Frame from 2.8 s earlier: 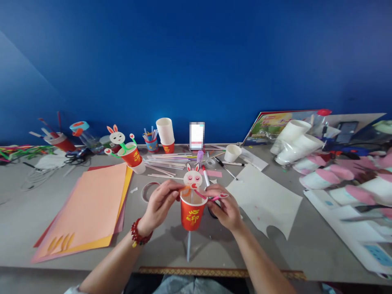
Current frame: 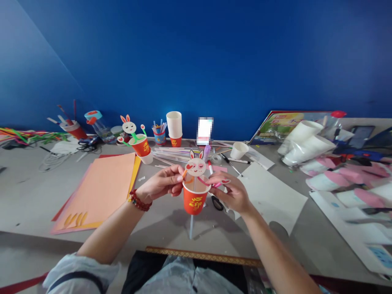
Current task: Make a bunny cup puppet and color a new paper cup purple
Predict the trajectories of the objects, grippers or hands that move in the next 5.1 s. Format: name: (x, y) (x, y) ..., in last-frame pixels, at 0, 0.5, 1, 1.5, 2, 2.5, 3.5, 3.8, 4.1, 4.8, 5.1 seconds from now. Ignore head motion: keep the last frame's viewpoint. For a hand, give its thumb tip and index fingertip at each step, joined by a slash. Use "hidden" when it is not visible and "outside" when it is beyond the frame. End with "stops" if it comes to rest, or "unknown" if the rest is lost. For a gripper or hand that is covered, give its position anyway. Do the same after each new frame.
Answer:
red paper cup bunny puppet with orange and pink straw arms: (195, 194) (189, 187) (193, 187) (193, 182) (191, 184) (184, 175) (184, 175) (183, 174) (185, 176) (188, 182) (187, 181)
left hand: (182, 177)/(183, 178) (178, 173)/(176, 173) (182, 175)/(177, 176) (186, 183)/(187, 163) (187, 185)/(193, 171) (184, 178)/(185, 164) (182, 176)/(184, 170) (182, 173)/(183, 164) (182, 175)/(185, 165) (187, 183)/(190, 173) (184, 183)/(189, 172)
right hand: (210, 189)/(206, 185) (203, 181)/(199, 176) (205, 183)/(202, 178) (206, 179)/(204, 173) (206, 183)/(203, 175) (198, 180)/(197, 176) (181, 193)/(182, 198) (181, 197)/(183, 197) (206, 176)/(206, 167) (206, 179)/(204, 180) (206, 183)/(202, 175)

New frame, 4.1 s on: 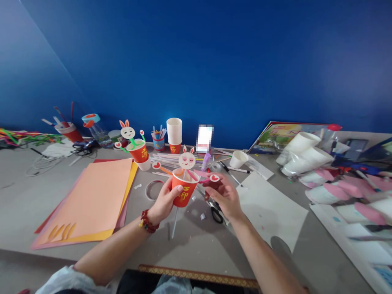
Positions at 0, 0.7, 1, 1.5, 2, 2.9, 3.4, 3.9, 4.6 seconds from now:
red paper cup bunny puppet with orange and pink straw arms: (184, 186) (187, 192) (186, 191) (188, 194) (189, 195) (189, 195) (191, 197) (191, 198) (196, 205)
left hand: (181, 185)/(184, 173) (186, 194)/(190, 183) (183, 194)/(188, 181) (184, 194)/(190, 182) (184, 199)/(189, 186) (186, 200)/(191, 184) (187, 200)/(193, 185) (186, 199)/(193, 186) (189, 210)/(199, 195)
right hand: (207, 187)/(206, 177) (206, 190)/(204, 191) (206, 195)/(202, 185) (206, 196)/(201, 190) (207, 194)/(207, 192) (207, 193)/(208, 195) (208, 192)/(210, 192) (208, 191)/(207, 191) (209, 195)/(204, 182)

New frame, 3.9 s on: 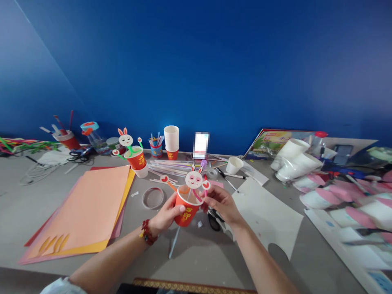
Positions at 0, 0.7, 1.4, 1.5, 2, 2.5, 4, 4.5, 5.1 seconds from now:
red paper cup bunny puppet with orange and pink straw arms: (188, 205) (192, 212) (193, 209) (193, 210) (193, 211) (186, 199) stops
left hand: (183, 206)/(190, 192) (186, 217)/(196, 201) (186, 213)/(195, 197) (186, 212)/(195, 195) (186, 208)/(195, 195) (180, 196)/(185, 185) (174, 185)/(175, 187) (176, 186)/(175, 189) (175, 192)/(181, 179)
right hand: (204, 197)/(204, 197) (205, 201)/(200, 188) (201, 200)/(197, 190) (201, 199)/(197, 189) (200, 198)/(196, 190) (201, 191)/(197, 188) (188, 209)/(188, 188) (189, 208)/(189, 188) (188, 214)/(187, 187)

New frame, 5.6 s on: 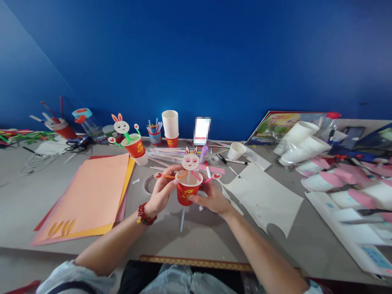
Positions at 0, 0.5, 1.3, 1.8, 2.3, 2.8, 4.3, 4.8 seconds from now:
red paper cup bunny puppet with orange and pink straw arms: (188, 187) (193, 181) (201, 198) (201, 196) (201, 195) (202, 195) (196, 187) (194, 193)
left hand: (176, 179)/(181, 167) (190, 195)/(190, 173) (195, 212)/(201, 186) (197, 207)/(201, 184) (196, 208)/(200, 184) (197, 211)/(201, 184) (190, 200)/(193, 174) (179, 176)/(181, 173)
right hand: (188, 198)/(186, 174) (193, 197)/(193, 171) (213, 183)/(216, 188) (212, 190)/(213, 194) (213, 188)/(212, 190) (212, 185)/(210, 185) (203, 205)/(197, 172) (196, 210)/(195, 179)

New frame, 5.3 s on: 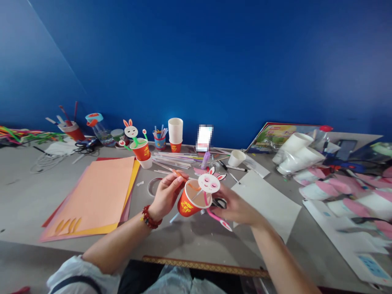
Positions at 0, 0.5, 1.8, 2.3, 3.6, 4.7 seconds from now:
red paper cup bunny puppet with orange and pink straw arms: (194, 198) (194, 200) (194, 207) stops
right hand: (210, 207)/(203, 180) (179, 169)/(184, 168) (186, 175)/(190, 175) (183, 169)/(188, 170) (181, 172)/(188, 172) (180, 174)/(187, 175)

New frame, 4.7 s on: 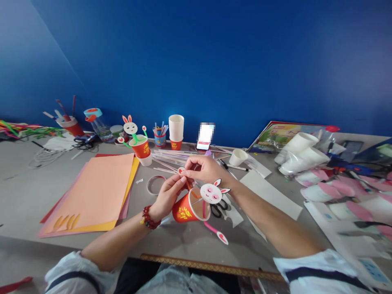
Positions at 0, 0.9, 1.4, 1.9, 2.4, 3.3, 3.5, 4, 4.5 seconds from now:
right hand: (181, 173)/(188, 174) (192, 172)/(186, 176) (189, 175)/(190, 178) (182, 173)/(191, 178) stops

